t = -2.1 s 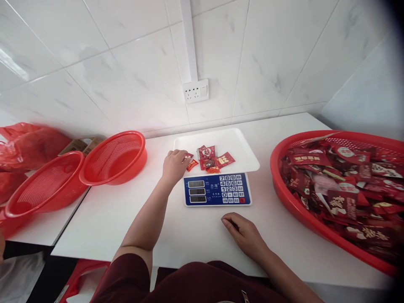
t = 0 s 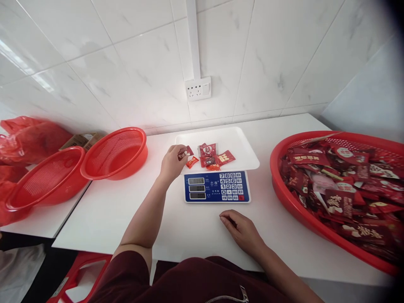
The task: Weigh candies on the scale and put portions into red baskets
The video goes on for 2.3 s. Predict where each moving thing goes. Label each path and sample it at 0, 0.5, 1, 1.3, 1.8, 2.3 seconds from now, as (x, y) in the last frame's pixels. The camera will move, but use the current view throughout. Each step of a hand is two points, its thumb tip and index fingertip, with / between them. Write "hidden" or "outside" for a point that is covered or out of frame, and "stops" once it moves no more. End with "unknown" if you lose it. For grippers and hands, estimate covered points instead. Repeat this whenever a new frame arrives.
red candy packet with white logo: (208, 151) (208, 151) (205, 149) (204, 150) (204, 149) (199, 150)
left hand: (186, 156)/(187, 149) (197, 164)/(195, 162) (200, 148)/(200, 150) (198, 152)/(198, 152) (210, 158)/(206, 159) (227, 159)/(227, 153)

